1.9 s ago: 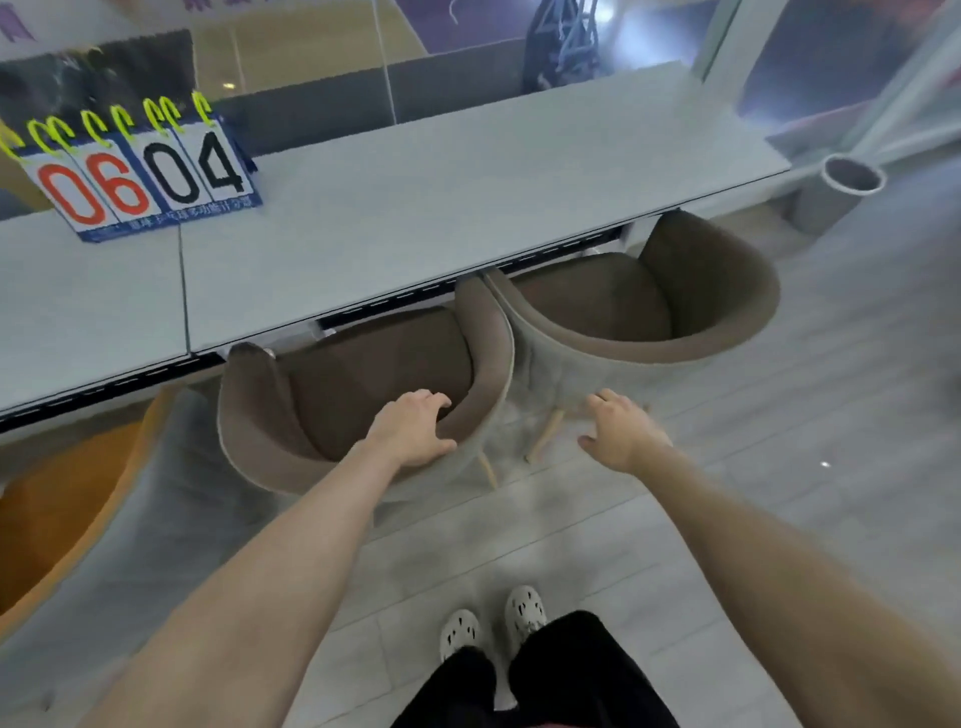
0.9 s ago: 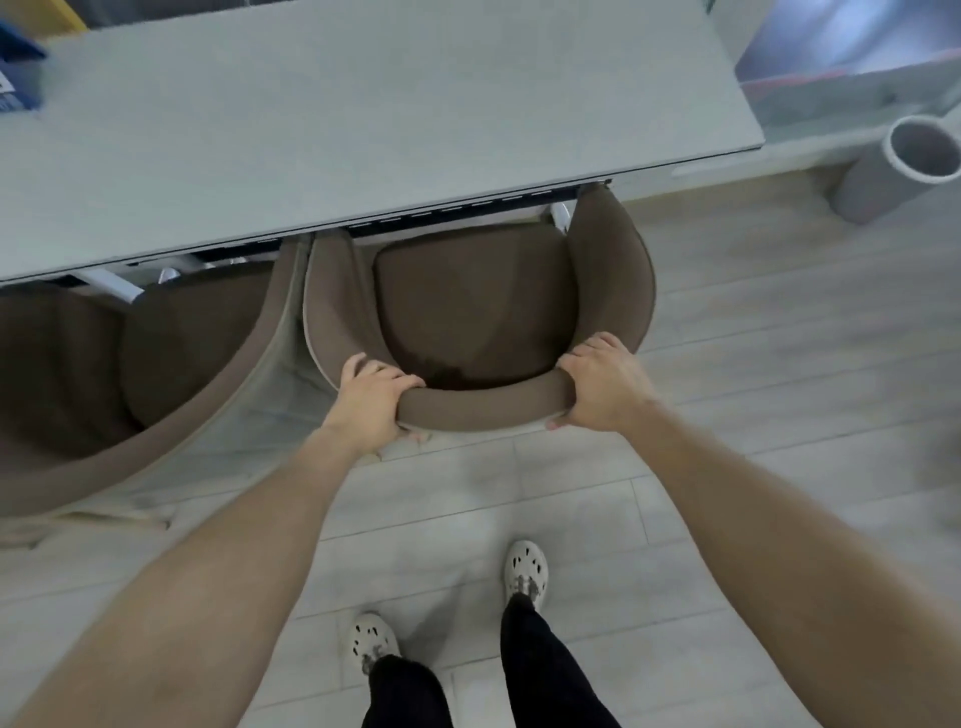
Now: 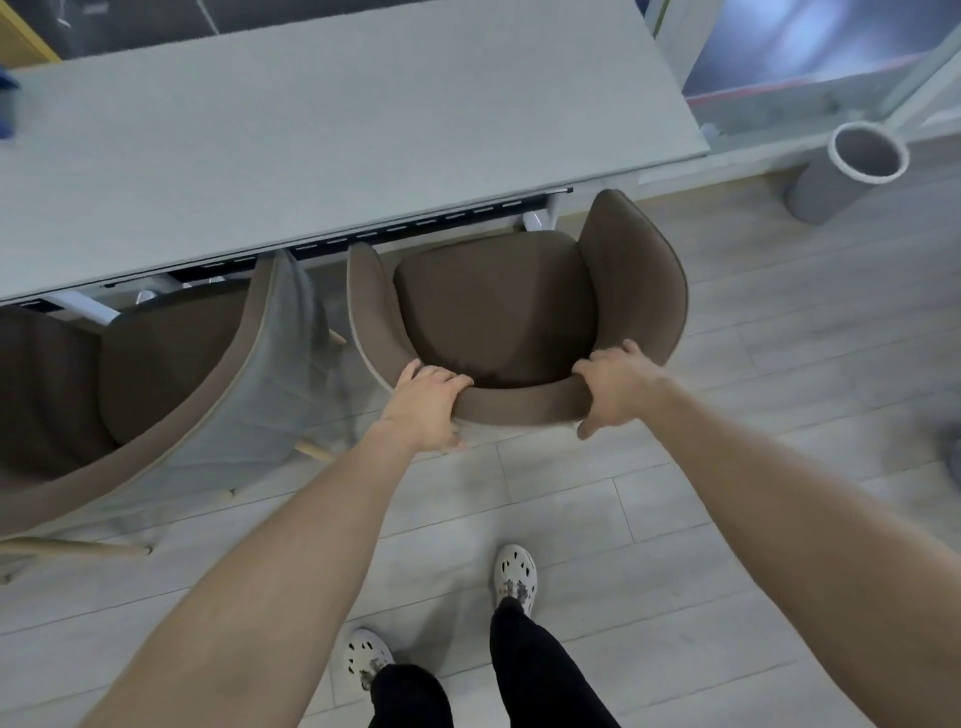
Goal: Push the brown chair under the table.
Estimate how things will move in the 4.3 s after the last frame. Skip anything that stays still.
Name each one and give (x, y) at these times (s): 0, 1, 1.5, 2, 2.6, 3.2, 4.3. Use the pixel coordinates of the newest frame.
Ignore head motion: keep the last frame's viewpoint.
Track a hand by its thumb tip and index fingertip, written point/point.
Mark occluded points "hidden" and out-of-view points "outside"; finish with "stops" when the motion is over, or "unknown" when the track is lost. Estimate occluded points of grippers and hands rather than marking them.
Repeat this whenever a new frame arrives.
brown upholstered armchair: (514, 318) (547, 317) stops
brown upholstered armchair: (150, 393) (166, 392) (175, 395) (187, 431) (192, 423) (195, 424) (175, 421)
left hand: (468, 443)/(471, 381) outside/(2, 468) (6, 534)/(34, 491) (15, 587)/(36, 539) (28, 572)/(45, 527) (28, 573)/(45, 530) (90, 519)/(113, 468)
right hand: (570, 435)/(581, 376) (93, 533)/(137, 449) (99, 528)/(148, 476) (108, 589)/(157, 523) (129, 572)/(167, 501) (133, 566)/(167, 497) (250, 508)/(270, 455)

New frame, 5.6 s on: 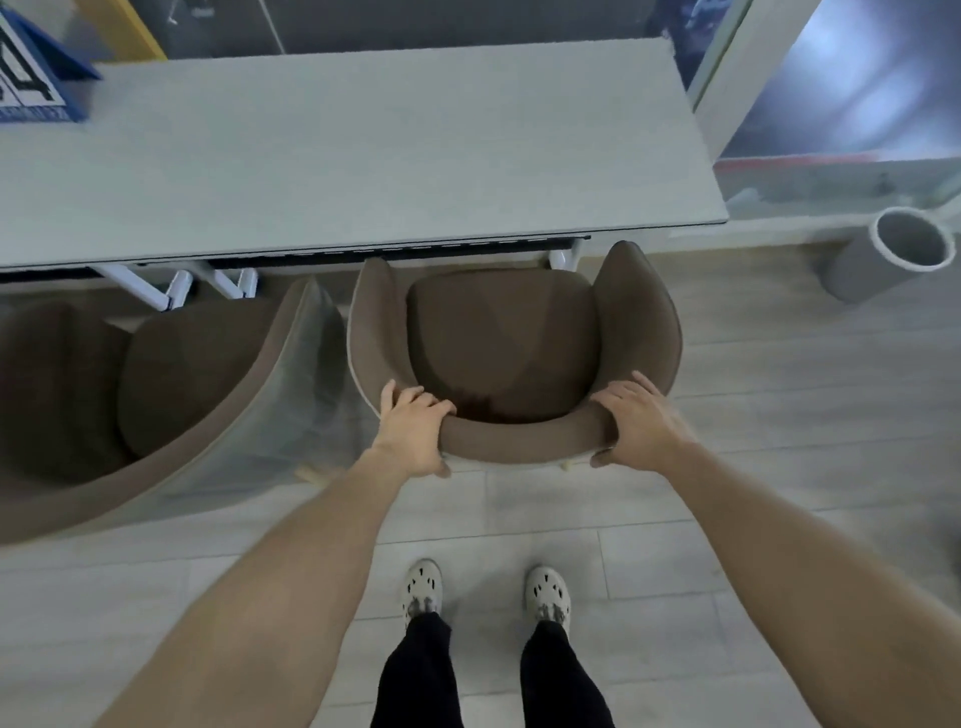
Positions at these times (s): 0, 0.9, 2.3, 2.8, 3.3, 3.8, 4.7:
brown upholstered armchair: (512, 357) (523, 378) (527, 366) (562, 356) stops
brown upholstered armchair: (168, 402) (168, 402) (168, 402) (168, 402) (170, 397) (192, 397) (184, 409)
left hand: (448, 479)/(453, 418) (486, 498)/(486, 457) (491, 499)/(489, 430) (303, 492)/(287, 429) (16, 540)/(48, 459) (11, 540)/(45, 485) (9, 548)/(42, 497)
right hand: (586, 470)/(591, 398) (624, 491)/(622, 439) (623, 491)/(628, 420) (409, 476)/(418, 417) (154, 512)/(178, 430) (101, 539)/(169, 472) (107, 555)/(164, 486)

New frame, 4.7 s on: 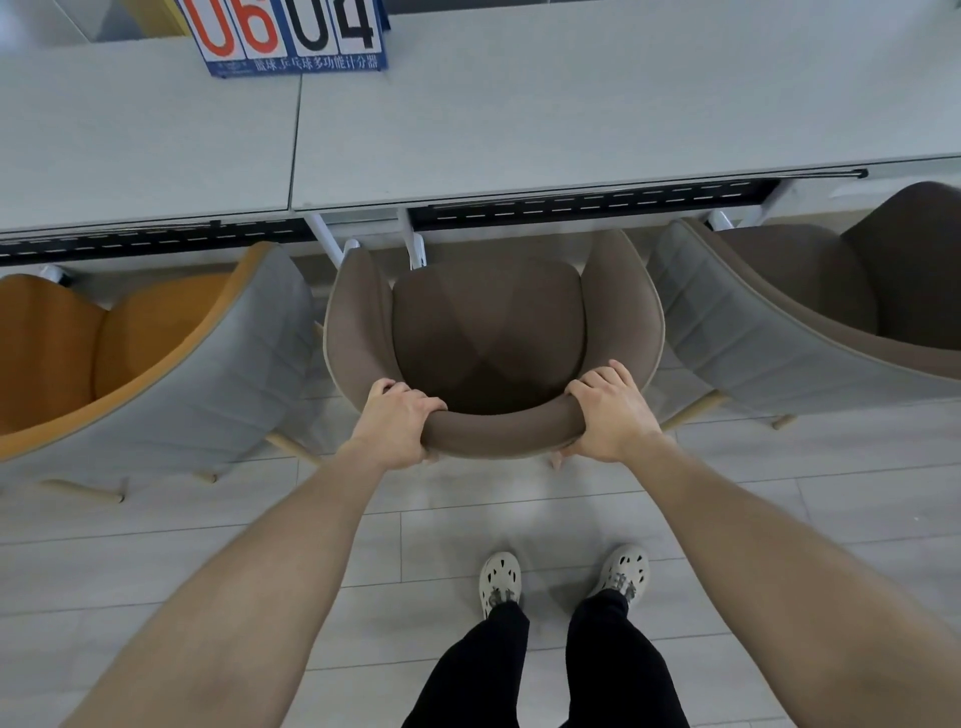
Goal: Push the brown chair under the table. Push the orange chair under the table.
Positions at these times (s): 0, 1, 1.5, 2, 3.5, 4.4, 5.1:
left hand: (437, 456)/(444, 412) (380, 486)/(377, 432) (169, 572)/(170, 522) outside outside/(28, 434) outside/(20, 438) outside/(17, 440)
right hand: (551, 456)/(566, 399) (510, 481)/(520, 424) (306, 534)/(332, 480) (98, 532)/(136, 490) (51, 479)/(94, 433) (41, 480)/(80, 432) (32, 491)/(75, 439)

